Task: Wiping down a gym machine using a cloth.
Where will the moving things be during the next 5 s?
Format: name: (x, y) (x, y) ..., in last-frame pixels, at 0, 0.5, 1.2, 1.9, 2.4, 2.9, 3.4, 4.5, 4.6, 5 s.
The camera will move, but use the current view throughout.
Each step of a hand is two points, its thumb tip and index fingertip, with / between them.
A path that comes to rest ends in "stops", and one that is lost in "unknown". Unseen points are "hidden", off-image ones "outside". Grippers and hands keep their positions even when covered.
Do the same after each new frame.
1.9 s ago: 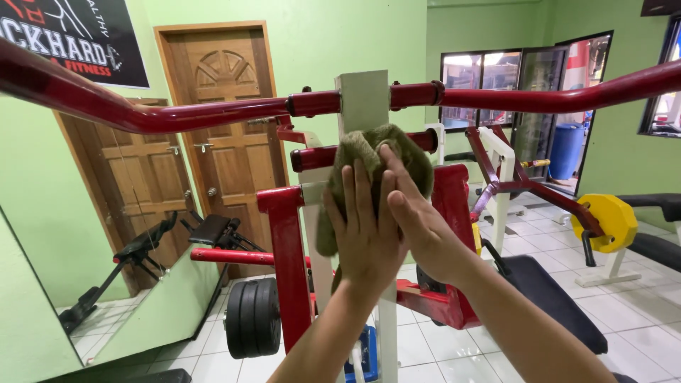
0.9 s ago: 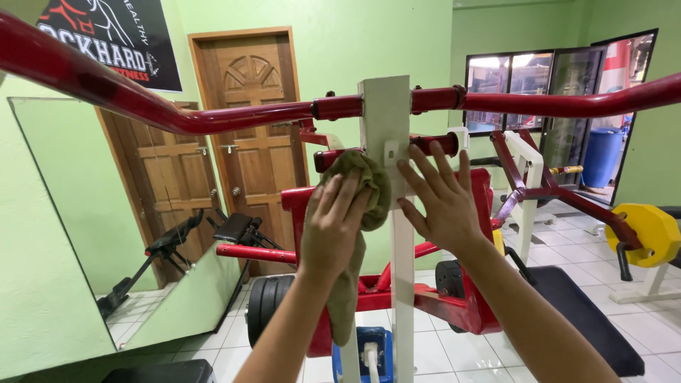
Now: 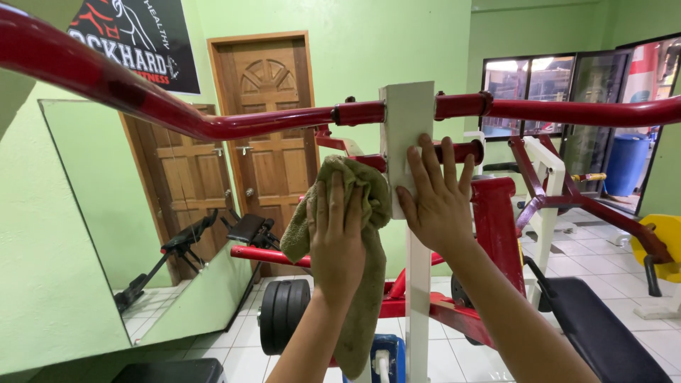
olive green cloth: (349, 218) (349, 238) (346, 238) (350, 241) (340, 287) (337, 261) (374, 240) (502, 249) (501, 259) (507, 245)
left hand: (359, 212)/(360, 186) (360, 245)/(369, 218) (353, 236)/(357, 207) (354, 258)/(357, 221) (325, 283)/(302, 249) (372, 261)/(370, 238) (388, 233)/(401, 208) (518, 246)/(513, 200) (526, 274)/(518, 225) (528, 236)/(519, 196)
right hand: (400, 188)/(410, 148) (393, 208)/(416, 163) (394, 216)/(410, 175) (395, 216)/(410, 177) (397, 217)/(414, 177) (401, 220)/(409, 180) (473, 248)/(496, 206) (512, 270)/(530, 233) (546, 285)/(551, 248) (569, 313)/(560, 272)

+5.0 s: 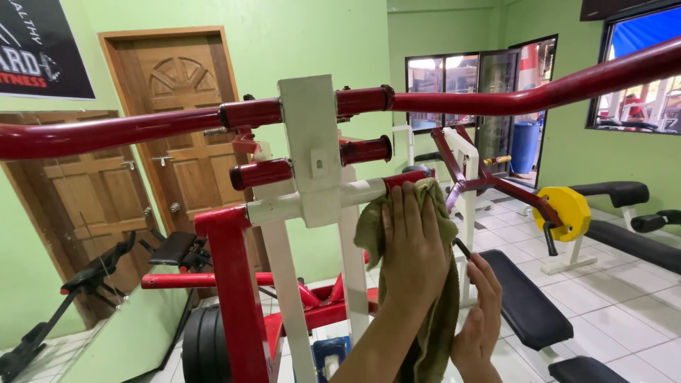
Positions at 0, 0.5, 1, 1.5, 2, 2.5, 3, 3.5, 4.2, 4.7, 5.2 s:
olive green cloth: (420, 245) (404, 275) (352, 294) (299, 299) (297, 284) (296, 295) (295, 300) (334, 275) (345, 287) (342, 284) (343, 315)
left hand: (439, 232)/(426, 195) (445, 286)/(440, 250) (382, 305)/(371, 276) (311, 293)/(291, 271) (308, 282)/(297, 259) (317, 292)/(303, 275) (316, 302)/(304, 280) (364, 271)/(363, 252) (369, 291)/(367, 272) (366, 285)/(366, 266) (369, 317)/(365, 307)
right hand: (478, 304)/(469, 264) (451, 302)/(433, 263) (369, 359)/(367, 328) (338, 292)/(348, 264) (330, 306)/(346, 273) (348, 303)/(346, 273) (356, 316)/(346, 276) (353, 314)/(353, 283) (364, 366)/(368, 327) (368, 369)/(371, 334) (372, 367)/(377, 340)

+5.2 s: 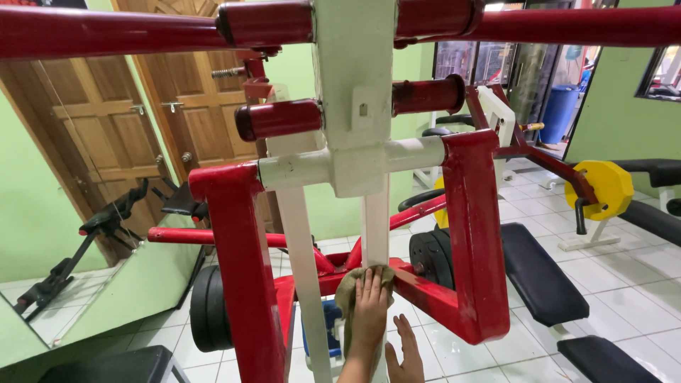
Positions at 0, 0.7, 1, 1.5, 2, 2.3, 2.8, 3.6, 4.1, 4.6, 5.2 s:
olive green cloth: (360, 292) (361, 290) (366, 283) (320, 285) (316, 273) (315, 293) (363, 243) (441, 321) (456, 281) (459, 266) (467, 347)
left hand: (388, 297)/(384, 286) (389, 294)/(386, 281) (392, 291)/(392, 271) (321, 268)/(314, 249) (321, 254)/(313, 237) (323, 277)/(314, 260) (387, 246)/(387, 222) (477, 348)/(464, 316) (481, 303)/(477, 262) (497, 271)/(491, 229) (506, 357)/(494, 329)
right hand: (386, 347)/(394, 320) (385, 360)/(389, 332) (385, 353)/(392, 330) (371, 361)/(375, 339) (378, 359)/(381, 336) (380, 358)/(385, 335) (391, 364)/(395, 335) (488, 354)/(486, 301) (499, 369)/(515, 297) (531, 373)/(520, 292) (529, 365)/(514, 289)

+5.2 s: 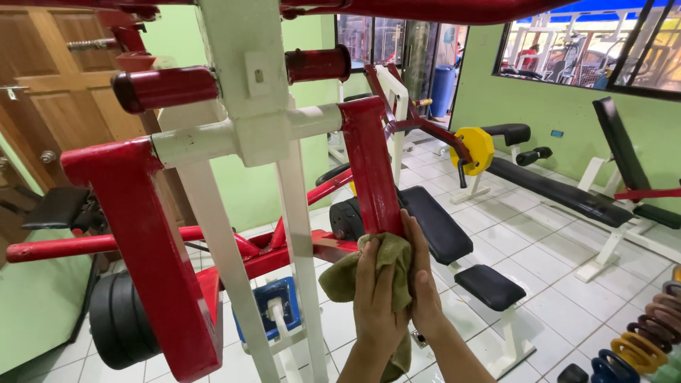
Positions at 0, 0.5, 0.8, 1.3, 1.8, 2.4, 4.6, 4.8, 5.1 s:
olive green cloth: (378, 277) (351, 293) (362, 289) (352, 296) (338, 297) (367, 350) hidden hidden hidden
left hand: (409, 277)/(397, 256) (352, 286)/(342, 254) (388, 297)/(367, 273) (365, 306)/(353, 275) (341, 290)/(329, 263) (373, 354)/(363, 317) unknown
right hand: (422, 273)/(408, 219) (399, 276)/(406, 222) (392, 276)/(406, 221) (393, 270)/(400, 223) (385, 268)/(400, 224) (397, 298)/(407, 256) unknown

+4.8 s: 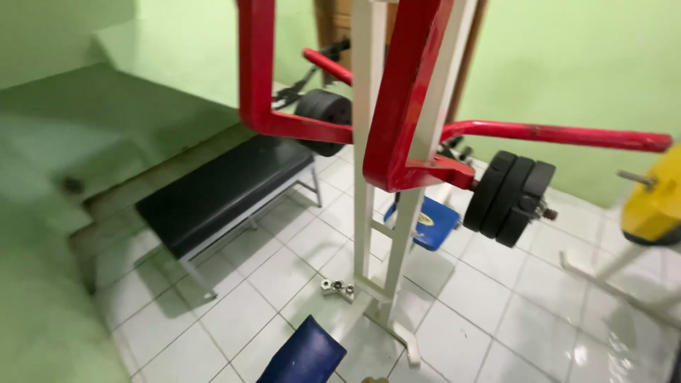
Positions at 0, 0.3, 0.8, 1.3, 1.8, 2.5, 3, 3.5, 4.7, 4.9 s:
olive green cloth: hidden hidden outside hidden (219, 252) (266, 199) (416, 342) (472, 358) (530, 382) (507, 374)
red lever arm with gray grip: outside outside outside outside outside outside (181, 47) (303, 189) (375, 198) (371, 211)

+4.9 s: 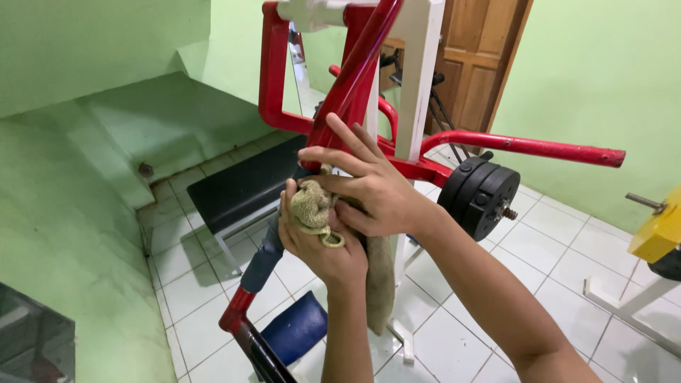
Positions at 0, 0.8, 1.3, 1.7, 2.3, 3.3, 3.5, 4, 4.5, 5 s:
olive green cloth: (335, 229) (319, 220) (315, 222) (309, 232) (296, 216) (313, 191) (316, 203) (305, 188) (298, 202) (311, 160)
red lever arm with gray grip: (321, 144) (324, 150) (317, 154) (309, 157) (285, 120) (310, 119) (303, 122) (301, 126) (324, 140) (333, 115)
left hand: (329, 206)/(296, 190) (344, 219)/(301, 201) (389, 245)/(314, 229) (371, 318)/(353, 280) (274, 227)/(263, 187) (285, 220)/(290, 191) (282, 222)/(282, 187) (280, 225)/(278, 191) (297, 241)/(298, 209) (298, 235)/(297, 203)
right hand: (342, 210)/(311, 187) (343, 214)/(312, 192) (322, 209)/(304, 197) (322, 218)/(299, 200) (305, 212)/(309, 187) (313, 202)/(301, 185) (315, 216)/(305, 198) (303, 200)/(297, 177) (299, 199)/(287, 184) (317, 169)/(297, 144)

